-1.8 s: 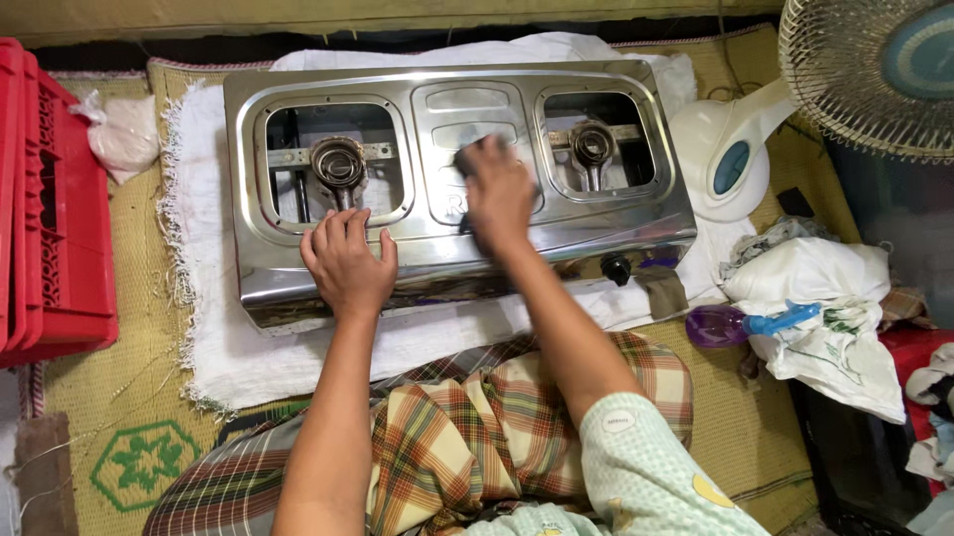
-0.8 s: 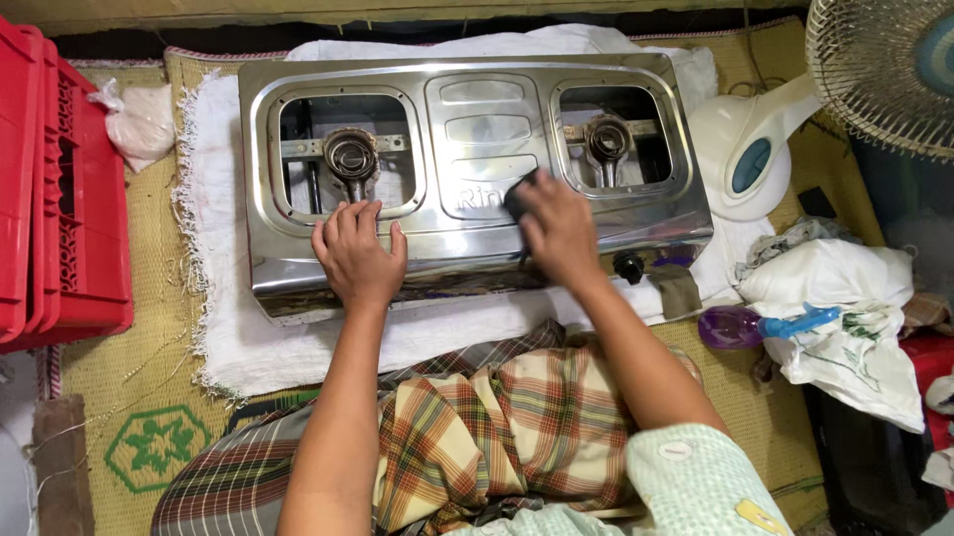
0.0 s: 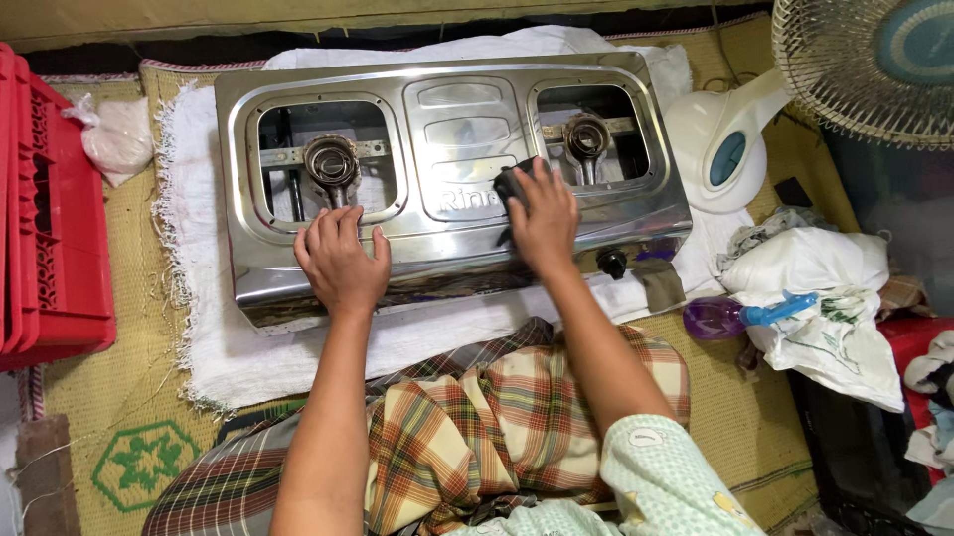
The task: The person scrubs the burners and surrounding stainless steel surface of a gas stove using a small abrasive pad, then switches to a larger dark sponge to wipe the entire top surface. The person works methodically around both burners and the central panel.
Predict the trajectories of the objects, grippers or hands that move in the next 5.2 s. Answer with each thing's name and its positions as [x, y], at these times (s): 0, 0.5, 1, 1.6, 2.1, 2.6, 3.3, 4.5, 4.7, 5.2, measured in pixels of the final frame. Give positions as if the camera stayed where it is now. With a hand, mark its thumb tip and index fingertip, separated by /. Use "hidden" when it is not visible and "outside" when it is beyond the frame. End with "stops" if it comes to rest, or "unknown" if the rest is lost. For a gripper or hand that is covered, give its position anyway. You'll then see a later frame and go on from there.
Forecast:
dark scouring pad: [519, 182] [525, 188] [482, 213] [483, 216] [538, 194] [569, 177] [589, 181] [536, 195] [588, 178] [489, 218]
right hand: [510, 198]/[516, 166] [517, 211]/[519, 180] [478, 243]/[470, 210] [479, 245]/[478, 208] [526, 215]/[532, 183] [558, 198]/[568, 169] [581, 196]/[594, 167] [531, 219]/[539, 189] [578, 194]/[590, 167] [483, 247]/[484, 213]

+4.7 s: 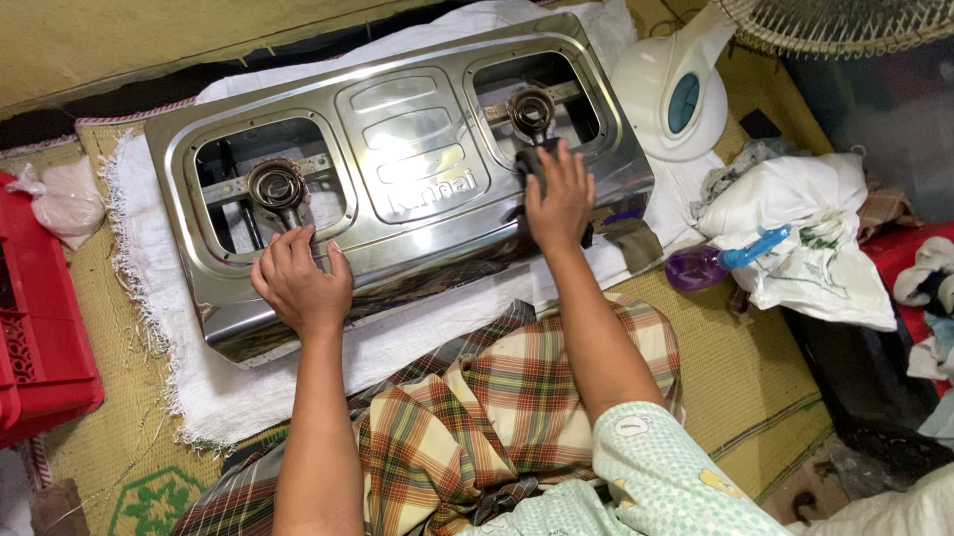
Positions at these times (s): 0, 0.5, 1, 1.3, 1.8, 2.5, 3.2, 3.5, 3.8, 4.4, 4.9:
dark scouring pad: [537, 161] [444, 218] [524, 184] [474, 198] [490, 194] [448, 206] [430, 214] [504, 181] [460, 179] [422, 136] [394, 97]
right hand: [530, 179]/[537, 150] [443, 247]/[437, 214] [513, 202]/[521, 173] [474, 220]/[474, 189] [480, 212]/[489, 182] [438, 234]/[435, 199] [436, 241]/[430, 212] [494, 204]/[495, 175] [454, 207]/[455, 175] [422, 164]/[413, 136] [393, 119]/[384, 89]

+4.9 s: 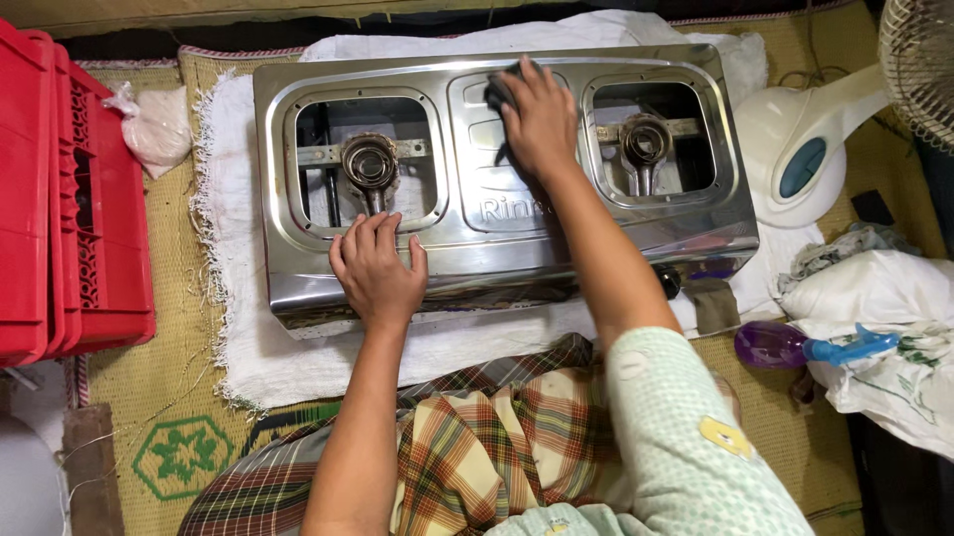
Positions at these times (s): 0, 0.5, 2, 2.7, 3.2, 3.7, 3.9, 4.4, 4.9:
dark scouring pad: [511, 85] [473, 200] [360, 77] [273, 142] [344, 252] [297, 257] [311, 294] [315, 278] [473, 242]
left hand: [412, 240]/[395, 220] [414, 239]/[395, 217] [410, 238]/[390, 215] [383, 240]/[341, 223] [262, 254]/[265, 241] [222, 271]/[265, 225] [231, 271]/[265, 232] [274, 255]/[271, 236] [301, 244]/[281, 235]
right hand: [504, 108]/[503, 74] [472, 234]/[463, 197] [368, 104]/[352, 75] [279, 166]/[264, 147] [338, 290]/[314, 272] [294, 297]/[265, 270] [332, 331]/[294, 313] [306, 317]/[290, 289] [463, 253]/[462, 233]

